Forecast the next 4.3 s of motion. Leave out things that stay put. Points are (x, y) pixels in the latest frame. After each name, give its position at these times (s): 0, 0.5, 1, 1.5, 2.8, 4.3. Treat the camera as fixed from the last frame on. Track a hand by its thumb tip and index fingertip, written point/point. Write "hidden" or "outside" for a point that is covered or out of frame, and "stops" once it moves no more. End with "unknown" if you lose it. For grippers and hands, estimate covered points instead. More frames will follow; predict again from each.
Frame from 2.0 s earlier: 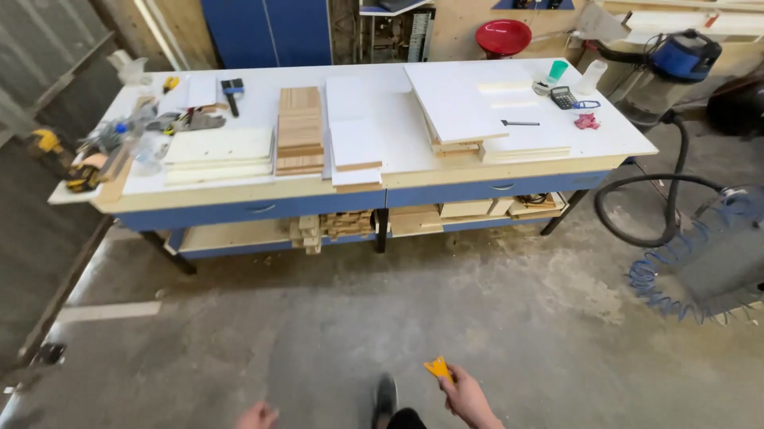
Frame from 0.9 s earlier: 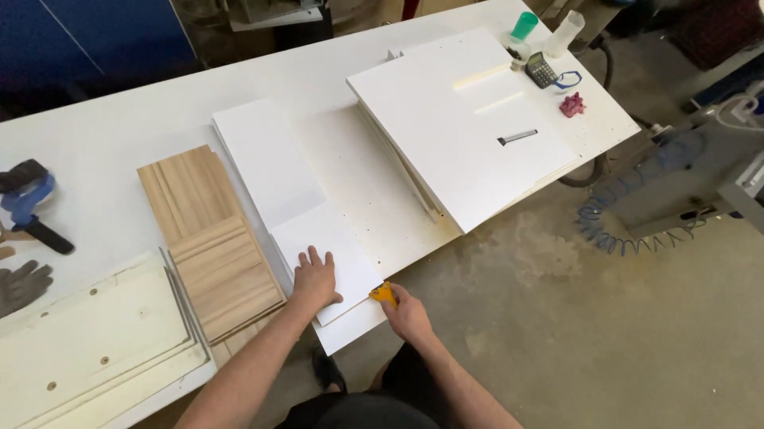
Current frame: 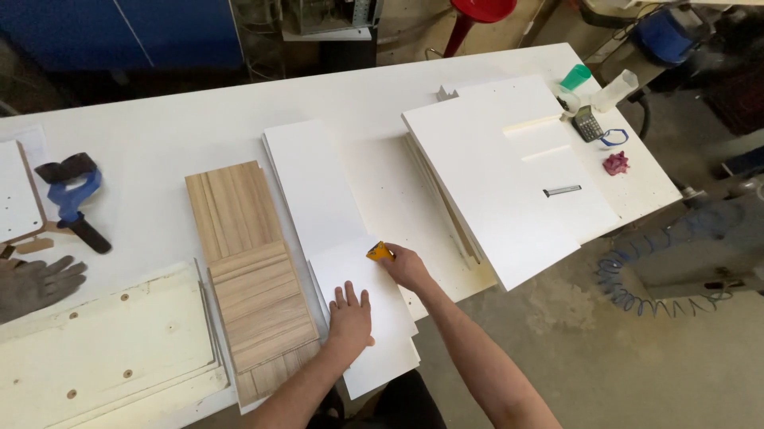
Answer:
yellow scraper: (382, 253) (399, 266) (416, 261) (460, 252) (465, 333) (390, 268)
small white panel: (361, 296) (360, 295) (380, 299) (394, 273) (367, 300) (367, 300)
left hand: (370, 341)/(363, 289) (366, 328)/(343, 293) (353, 291)/(332, 286) (368, 309)/(367, 308) (467, 297)/(466, 309) unknown
right hand: (386, 258)/(387, 246) (386, 271)/(392, 275) (413, 268)/(412, 270) (452, 251)/(443, 256) (462, 342)/(469, 328) (393, 279)/(394, 262)

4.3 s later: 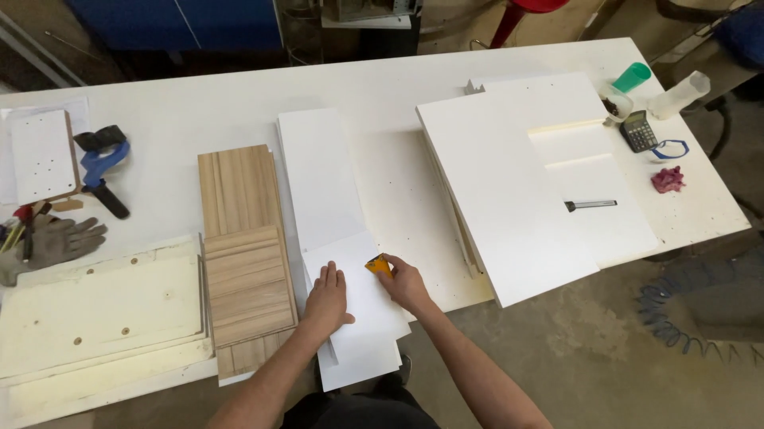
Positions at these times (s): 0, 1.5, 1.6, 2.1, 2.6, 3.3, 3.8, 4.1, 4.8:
yellow scraper: (381, 266) (463, 336) (465, 324) (440, 267) (441, 274) stops
small white panel: (355, 296) (355, 296) (355, 296) (355, 296) (376, 295) (262, 318) (242, 293) stops
small white panel: (387, 398) (387, 398) (387, 398) (387, 398) (387, 398) (387, 398) (337, 308) (348, 302) (358, 292)
right hand: (378, 277)/(384, 260) (470, 351)/(473, 325) (469, 339)/(469, 318) (425, 274)/(430, 264) (397, 296)/(406, 290) (328, 303)/(326, 279) (374, 289)/(388, 286) (380, 290)/(389, 293) (408, 279)/(405, 280)

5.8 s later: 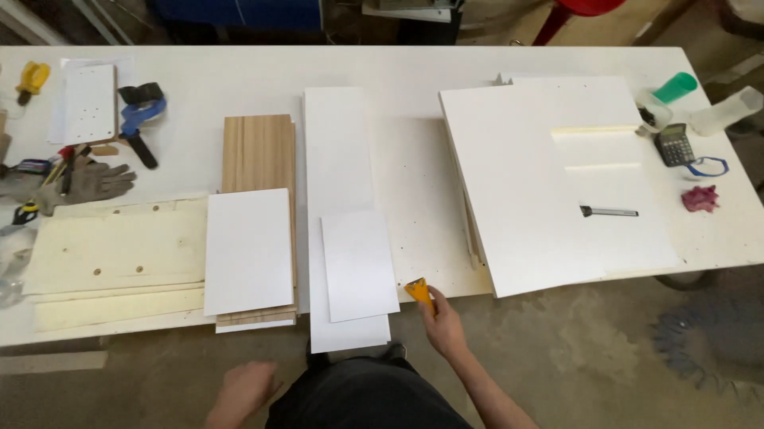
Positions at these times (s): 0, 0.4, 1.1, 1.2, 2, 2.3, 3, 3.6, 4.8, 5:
yellow scraper: (421, 294) (398, 324) (383, 234) (382, 227) (436, 303) (462, 311) (421, 251) (411, 259) (388, 328) (389, 322)
small white panel: (359, 265) (359, 265) (359, 265) (359, 265) (359, 265) (359, 265) (372, 244) (362, 271) (353, 269) (353, 269)
left hand: (274, 398)/(262, 392) (354, 295)/(351, 251) (341, 300)/(347, 254) (341, 300)/(346, 254) (438, 280)/(431, 287) (436, 347)/(422, 355) (345, 247)/(330, 248) (339, 284)/(321, 266) (351, 315)/(346, 268) (351, 314)/(346, 267)
right hand: (425, 302)/(431, 288) (395, 331)/(406, 313) (382, 242)/(390, 231) (381, 232)/(389, 222) (435, 310)/(442, 288) (452, 309)/(454, 326) (406, 252)/(407, 252) (398, 258)/(398, 256) (384, 334)/(397, 323) (385, 327)/(398, 318)

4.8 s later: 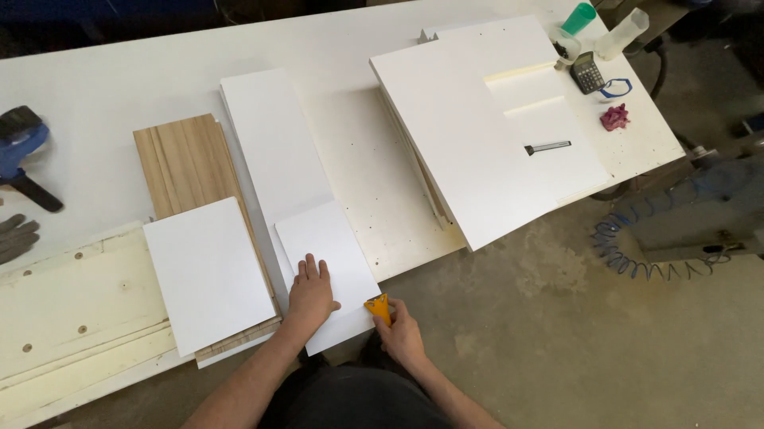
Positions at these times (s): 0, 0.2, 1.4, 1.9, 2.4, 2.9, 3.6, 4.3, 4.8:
yellow scraper: (380, 309) (379, 302) (351, 232) (340, 206) (404, 210) stops
small white panel: (328, 259) (328, 259) (328, 259) (328, 259) (328, 259) (328, 261) (335, 263) (301, 200) (296, 189)
left hand: (337, 305)/(320, 261) (336, 305)/(320, 260) (335, 306)/(321, 265) (335, 306)/(320, 262) (336, 309)/(319, 263) (335, 306)/(321, 265) (339, 278)/(306, 261) (312, 227)/(307, 209) (236, 227)/(244, 228)
right hand: (377, 315)/(385, 301) (376, 308)/(385, 295) (353, 242)/(357, 228) (348, 212)/(348, 202) (364, 198)/(367, 197) (359, 258)/(362, 255) (352, 263)/(369, 265) (391, 225)/(391, 196) (367, 200)/(359, 196)

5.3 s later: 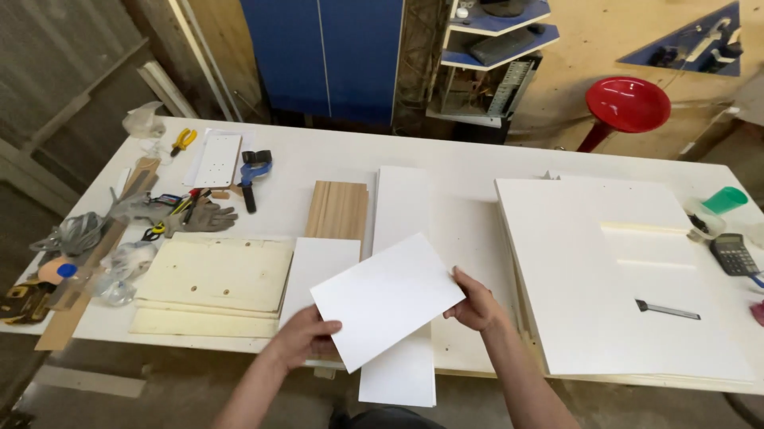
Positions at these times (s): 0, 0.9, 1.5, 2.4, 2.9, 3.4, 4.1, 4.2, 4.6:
yellow scraper: (489, 308) (489, 308) (487, 300) outside (419, 412) (419, 396) (425, 329) (424, 320) (425, 279)
small white panel: (388, 300) (322, 293) (314, 284) stops
left hand: (345, 328)/(347, 311) (309, 332)/(306, 323) (336, 368)/(340, 381) outside (371, 419)/(362, 408) (395, 301)/(397, 284) (378, 284)/(389, 245) stops
right hand: (446, 276)/(431, 286) (342, 341)/(342, 345) (490, 316)/(501, 305) outside (414, 416)/(431, 408) (412, 401)/(429, 395) (418, 335)/(432, 326) (419, 326)/(431, 317) (421, 285)/(430, 278)

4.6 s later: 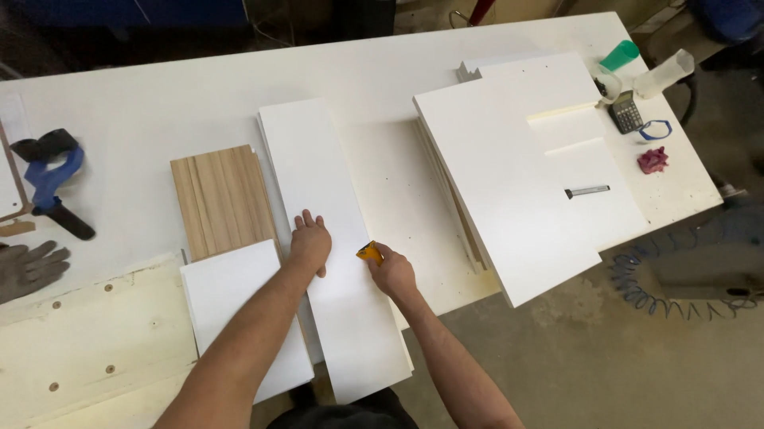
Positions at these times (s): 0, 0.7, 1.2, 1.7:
yellow scraper: (371, 253) (350, 176) (340, 133) (329, 96)
right hand: (370, 264)/(376, 247) (348, 189)/(353, 177) (338, 146)/(342, 136) (332, 106)/(327, 106)

